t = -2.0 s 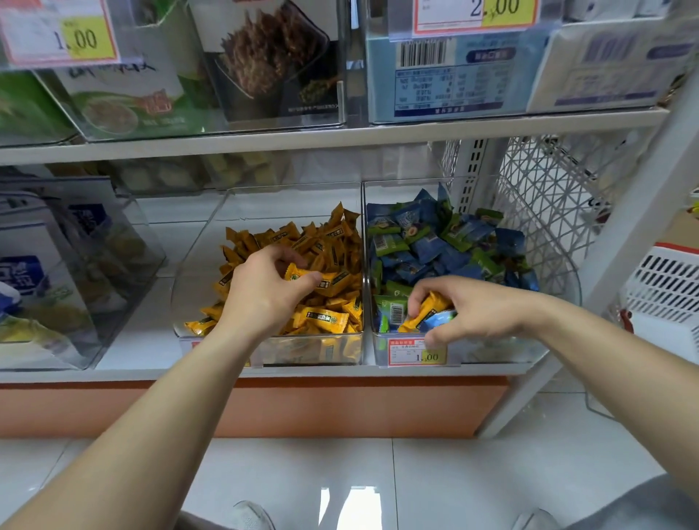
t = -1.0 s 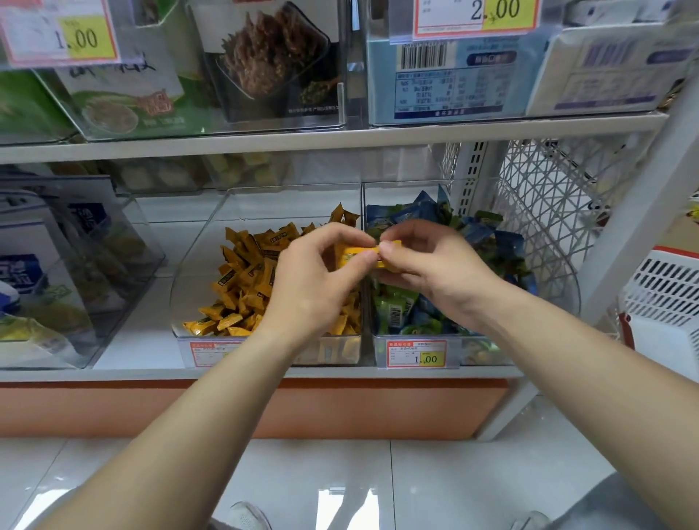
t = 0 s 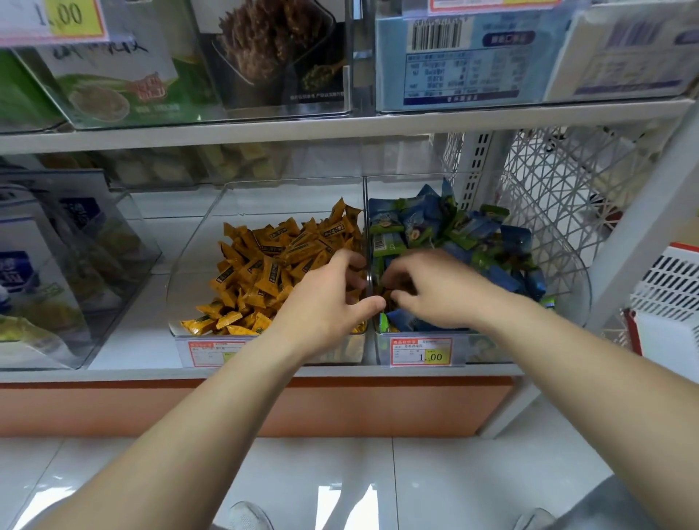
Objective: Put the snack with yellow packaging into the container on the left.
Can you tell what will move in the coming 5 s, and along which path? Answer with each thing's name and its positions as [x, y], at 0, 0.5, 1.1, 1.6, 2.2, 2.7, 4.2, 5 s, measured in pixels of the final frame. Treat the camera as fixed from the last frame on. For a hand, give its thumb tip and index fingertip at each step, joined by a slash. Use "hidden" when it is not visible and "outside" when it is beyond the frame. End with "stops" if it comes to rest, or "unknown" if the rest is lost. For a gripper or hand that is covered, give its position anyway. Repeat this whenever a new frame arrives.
bunch of yellow snack packets: hidden [385, 291] [391, 296] [411, 256] [449, 244] [459, 245] [410, 227] [306, 241]
blue and green snack packet: hidden hidden hidden [416, 298] [424, 262] [404, 266] hidden hidden
left hand: [387, 295]/[366, 253] [385, 295]/[364, 252] [387, 297]/[365, 254] [391, 282]/[370, 239] [425, 265]/[410, 237] [416, 271]/[411, 245] [438, 229]/[418, 198] [305, 239]/[286, 199]
right hand: [387, 292]/[380, 284] [373, 319]/[372, 294] [373, 327]/[386, 312] [385, 269]/[390, 274] [429, 234]/[417, 245] [443, 236]/[440, 235] [436, 223]/[427, 213] [326, 230]/[319, 207]

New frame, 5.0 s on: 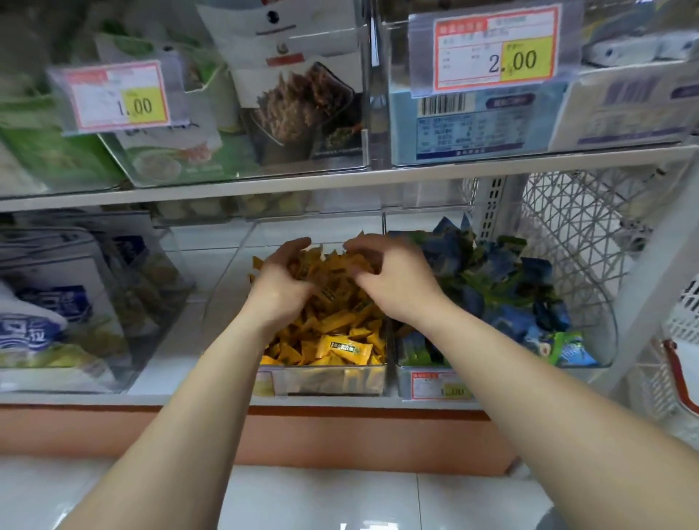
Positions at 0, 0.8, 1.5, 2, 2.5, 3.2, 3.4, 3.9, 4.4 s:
yellow snack packet: hidden [406, 352] [408, 342] [404, 277] hidden hidden hidden hidden hidden
left hand: [327, 274]/[310, 237] [409, 328]/[383, 285] [402, 342]/[384, 282] [411, 292]/[400, 269] [389, 285]/[379, 263] [512, 277]/[513, 257] [562, 345]/[552, 309] [490, 316]/[478, 300] [527, 330]/[535, 306]
right hand: [347, 266]/[340, 244] [419, 346]/[408, 317] [405, 356]/[393, 325] [416, 273]/[416, 260] [492, 289]/[496, 258] [542, 316]/[530, 293] [582, 359]/[580, 348] [595, 323]/[637, 283] [594, 330]/[628, 294]

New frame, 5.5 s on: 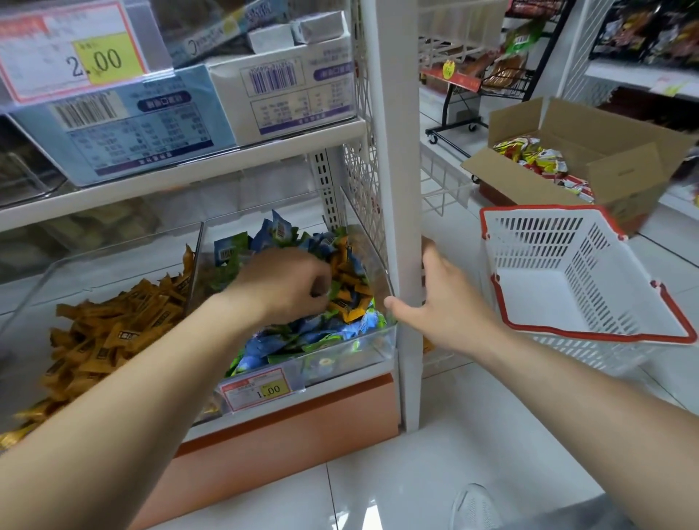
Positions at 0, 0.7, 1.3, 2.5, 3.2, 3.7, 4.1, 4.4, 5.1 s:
bunch of yellow snack packets: [351, 295] [354, 293] [278, 243] hidden hidden hidden hidden hidden hidden
left hand: [328, 295]/[322, 293] [351, 308]/[359, 293] [271, 238]/[267, 227] [338, 281]/[342, 273] [333, 311]/[331, 312] [307, 283]/[322, 268] [378, 326]/[369, 324] [365, 325]/[363, 335] [357, 329]/[371, 326]
right hand: [381, 297]/[402, 249] [400, 314]/[427, 314] [284, 269]/[304, 242] [343, 363]/[339, 327] [389, 406]/[362, 355] [389, 406]/[364, 355] [391, 341]/[395, 334] [373, 324]/[414, 272] [376, 304]/[410, 274]

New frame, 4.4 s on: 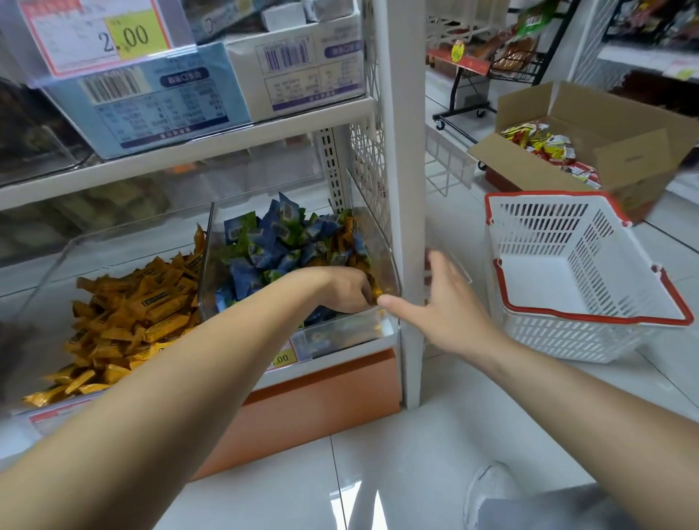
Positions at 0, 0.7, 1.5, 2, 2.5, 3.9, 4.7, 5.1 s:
pair of yellow snack packets: [377, 293] [372, 298] [349, 282] [322, 236] [256, 248] hidden hidden hidden
left hand: [369, 302]/[367, 311] [361, 302]/[375, 301] [357, 300]/[348, 267] [329, 243]/[306, 217] [267, 260]/[244, 231] [230, 269]/[224, 231] [292, 306]/[290, 278] [282, 304]/[283, 285]
right hand: [377, 297]/[417, 250] [380, 280]/[413, 253] [382, 280]/[413, 262] [336, 256]/[342, 232] [258, 237]/[268, 220] [226, 256]/[225, 249] [302, 276]/[301, 271] [308, 292]/[305, 261]

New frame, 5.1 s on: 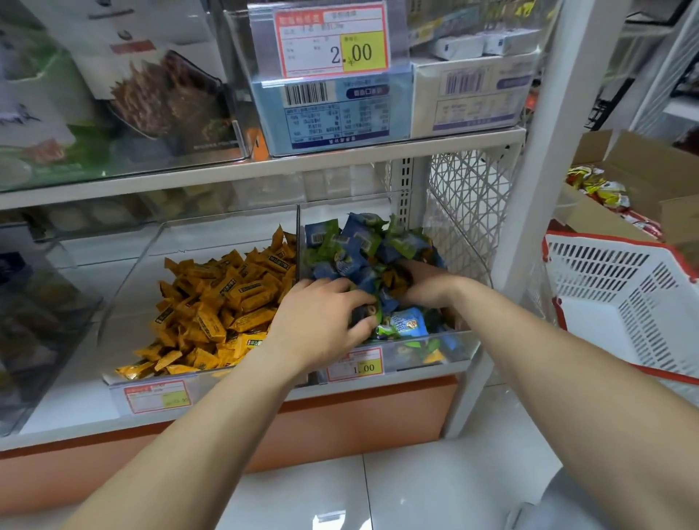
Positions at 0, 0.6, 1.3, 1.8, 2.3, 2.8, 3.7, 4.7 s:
bunch of yellow snack packets: [394, 281] [391, 274] [400, 246] [382, 232] [368, 235] [328, 241] hidden hidden
left hand: [377, 314]/[372, 295] [376, 311]/[371, 293] [377, 309]/[375, 289] [401, 284]/[358, 211] [354, 238]/[331, 205] [322, 227]/[305, 213] [328, 277]/[330, 258] [384, 308]/[385, 306]
right hand: [385, 304]/[381, 273] [375, 279]/[374, 271] [396, 247]/[393, 235] [383, 222]/[383, 210] [369, 233]/[366, 216] [351, 232]/[323, 222] [358, 255]/[355, 254] [388, 304]/[383, 306]

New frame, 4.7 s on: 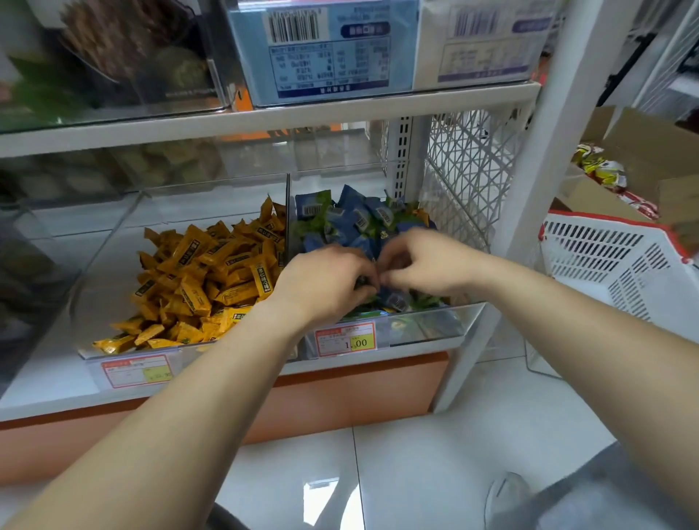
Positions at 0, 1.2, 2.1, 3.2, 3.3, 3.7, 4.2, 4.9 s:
bunch of yellow snack packets: hidden [382, 296] [289, 197] hidden hidden hidden hidden hidden
pair of yellow snack packets: hidden hidden hidden hidden hidden hidden [367, 269] [352, 286]
left hand: [378, 282]/[379, 281] [360, 266]/[361, 265] [307, 210]/[293, 172] [388, 333]/[390, 292] [387, 332]/[391, 290] [386, 332]/[389, 286] [375, 258]/[372, 246] [363, 277]/[361, 274]
right hand: [382, 279]/[377, 280] [376, 305]/[368, 290] [396, 220]/[387, 212] [406, 316]/[407, 326] [402, 313]/[411, 323] [397, 306]/[404, 308] [378, 265]/[371, 264] [409, 347]/[422, 316]

